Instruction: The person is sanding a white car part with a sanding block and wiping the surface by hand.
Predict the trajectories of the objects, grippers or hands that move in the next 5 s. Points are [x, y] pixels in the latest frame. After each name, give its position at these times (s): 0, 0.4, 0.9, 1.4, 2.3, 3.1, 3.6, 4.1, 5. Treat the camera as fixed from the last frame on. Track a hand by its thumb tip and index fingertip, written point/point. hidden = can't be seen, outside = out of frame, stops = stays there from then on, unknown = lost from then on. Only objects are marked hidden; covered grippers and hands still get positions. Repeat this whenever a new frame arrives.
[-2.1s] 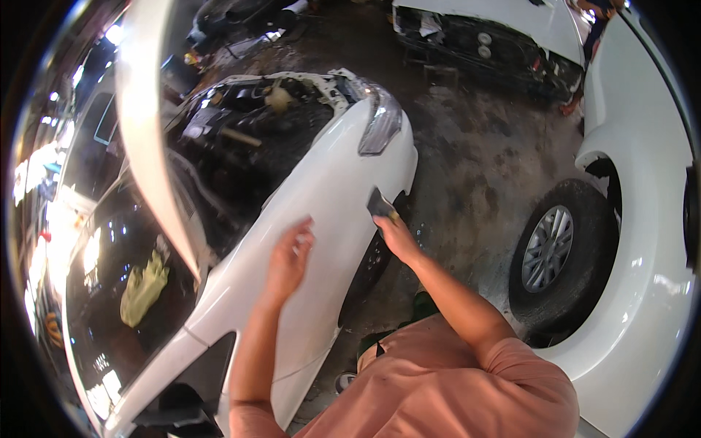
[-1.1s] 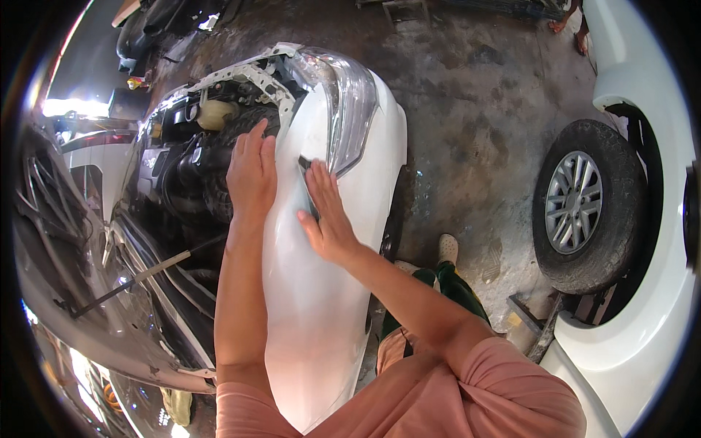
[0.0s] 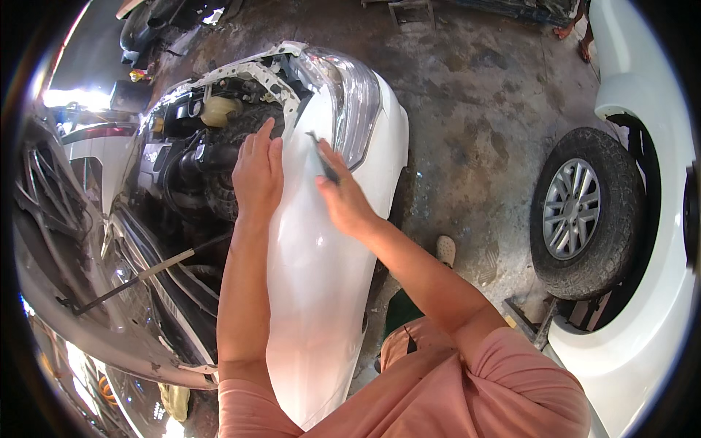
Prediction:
dark gray sandpaper-wrapped sanding block: [322, 160] [311, 201] [325, 159] [311, 204] [340, 204] [353, 171] [322, 208] [347, 183] [331, 230]
left hand: [276, 140]/[272, 122] [274, 139]/[270, 122] [277, 137]/[275, 121] [276, 135]/[272, 117] [271, 129]/[265, 112] [273, 126]/[267, 108] [273, 125]/[268, 107] [278, 128]/[271, 110] [295, 127]/[287, 115]
right hand: [317, 183]/[325, 146] [307, 228]/[314, 186] [313, 190]/[325, 150] [319, 231]/[324, 190] [327, 218]/[342, 185] [340, 172]/[363, 157] [307, 211]/[336, 186] [334, 187]/[356, 168] [319, 235]/[335, 203]

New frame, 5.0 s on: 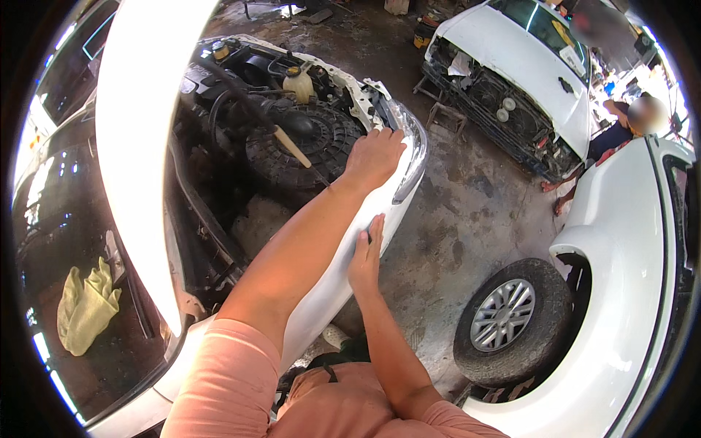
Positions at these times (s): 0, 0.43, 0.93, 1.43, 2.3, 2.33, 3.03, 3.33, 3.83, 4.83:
dark gray sandpaper-wrapped sanding block: [368, 235] [380, 220] [440, 273] [452, 235] [435, 249] [432, 249] [396, 210] [396, 211] [392, 209] [415, 192]
left hand: [403, 148]/[399, 136] [404, 145]/[401, 134] [407, 154]/[407, 146] [442, 245]/[434, 243] [422, 260]/[420, 261] [422, 259]/[420, 261] [383, 148]/[386, 133] [385, 151]/[384, 138] [376, 151]/[375, 139] [404, 190]/[410, 179]
right hand: [363, 233]/[378, 217] [375, 218]/[383, 205] [452, 267]/[444, 262] [460, 240]/[452, 239] [435, 253]/[427, 253] [433, 252]/[425, 253] [391, 200]/[390, 201] [392, 199]/[391, 203] [390, 200]/[393, 205] [413, 183]/[412, 173]

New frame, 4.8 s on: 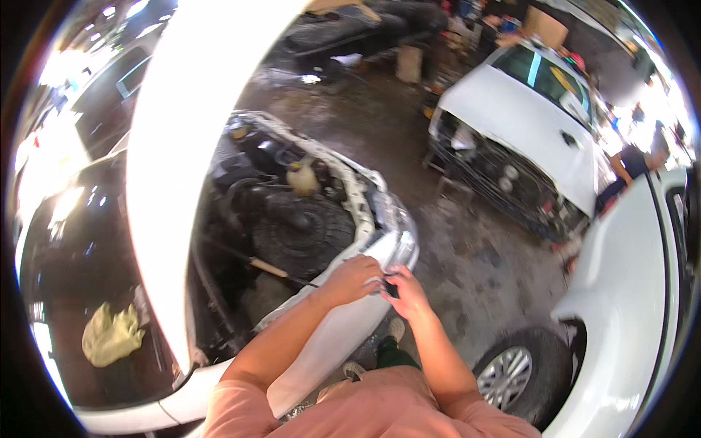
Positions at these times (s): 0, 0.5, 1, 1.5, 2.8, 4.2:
dark gray sandpaper-wrapped sanding block: [390, 287] [400, 269] [387, 280] [381, 299] [376, 298] hidden
left hand: [378, 287]/[383, 278] [385, 272]/[383, 267] [377, 271]/[376, 270] [360, 249]/[361, 246] [358, 258]/[359, 251] [357, 262]/[352, 252]
right hand: [391, 278]/[392, 268] [396, 269]/[399, 259] [385, 276]/[386, 269] [377, 295]/[375, 292] [371, 295]/[373, 293] [371, 308]/[371, 302]

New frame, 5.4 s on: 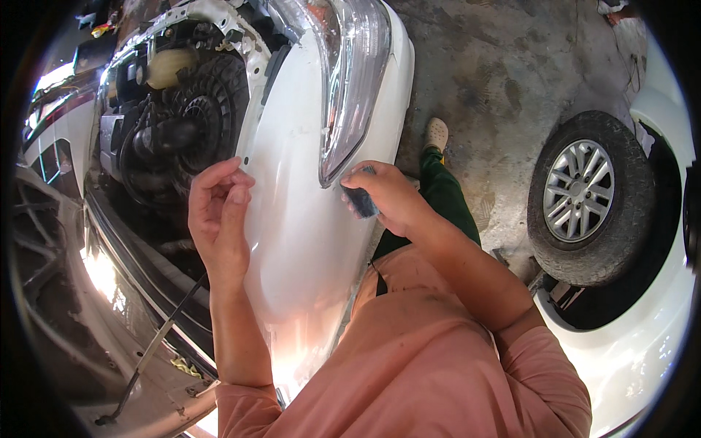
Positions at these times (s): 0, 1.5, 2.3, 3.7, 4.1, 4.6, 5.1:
dark gray sandpaper-wrapped sanding block: [360, 195] [357, 200] [359, 196] [363, 196] [337, 185] [336, 189] [330, 179]
left hand: [243, 188]/[234, 163] [250, 185]/[246, 162] [250, 186]/[244, 164] [233, 180]/[229, 158] [227, 183]/[222, 159] [232, 182]/[226, 160] [238, 183]/[228, 161]
right hand: [344, 178]/[344, 180] [344, 177]/[349, 181] [349, 172]/[353, 177] [349, 180]/[350, 179] [328, 188]/[331, 177] [325, 190]/[328, 181] [323, 183]/[328, 179]

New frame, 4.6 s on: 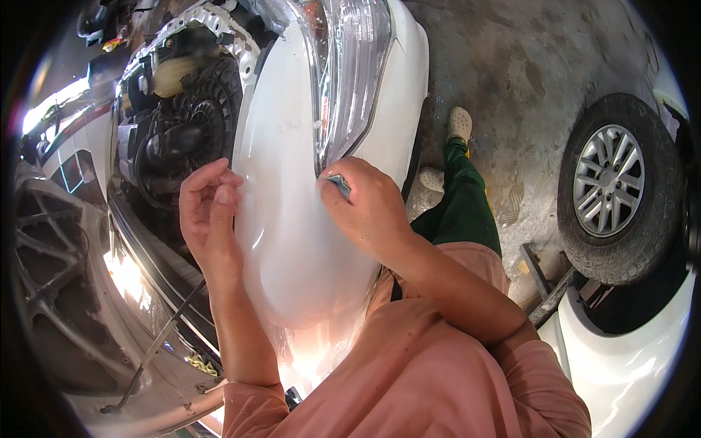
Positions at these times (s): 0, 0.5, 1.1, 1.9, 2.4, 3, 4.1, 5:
dark gray sandpaper-wrapped sanding block: [338, 185] [331, 176] [337, 187] [342, 50] [342, 48] [336, 19] [336, 24] [351, 80]
left hand: [223, 185]/[218, 163] [228, 186]/[221, 163] [231, 186]/[225, 162] [257, 172]/[253, 152] stops
right hand: [326, 187]/[330, 177] [324, 180]/[329, 175] [326, 183]/[327, 176] [331, 52]/[348, 56] [331, 51]/[350, 51] [320, 16]/[330, 12] [321, 15]/[323, 12] [342, 73]/[330, 65]

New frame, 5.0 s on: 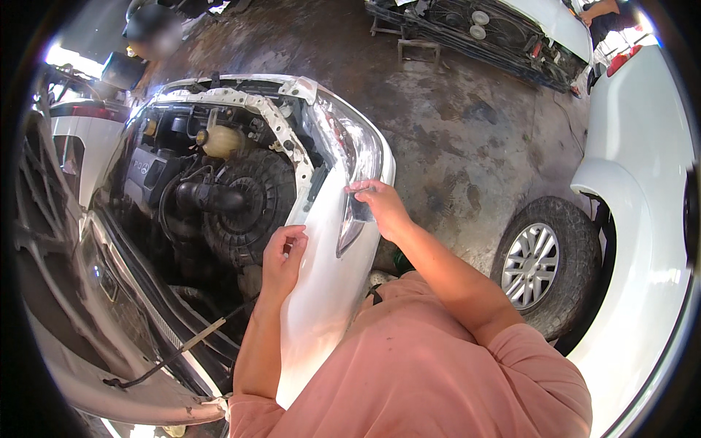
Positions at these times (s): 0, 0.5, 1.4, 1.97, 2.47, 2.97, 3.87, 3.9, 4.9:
dark gray sandpaper-wrapped sanding block: [361, 203] [367, 247] [386, 342] [385, 375] [362, 416] [357, 433] [368, 321] [364, 312] [316, 246]
left hand: [303, 241]/[303, 230] [306, 234]/[303, 222] [399, 345]/[378, 343] [394, 379]/[389, 379] [375, 419]/[374, 417] [355, 437]/[351, 434] [296, 405]/[287, 398] [292, 399]/[283, 392] [288, 297]/[284, 285]
right hand: [358, 198]/[352, 191] [363, 239]/[358, 228] [384, 337]/[372, 332] [388, 384]/[375, 373] [364, 418]/[356, 410] [354, 431]/[347, 429] [370, 331]/[361, 317] [369, 322]/[361, 307] [304, 271]/[322, 239]

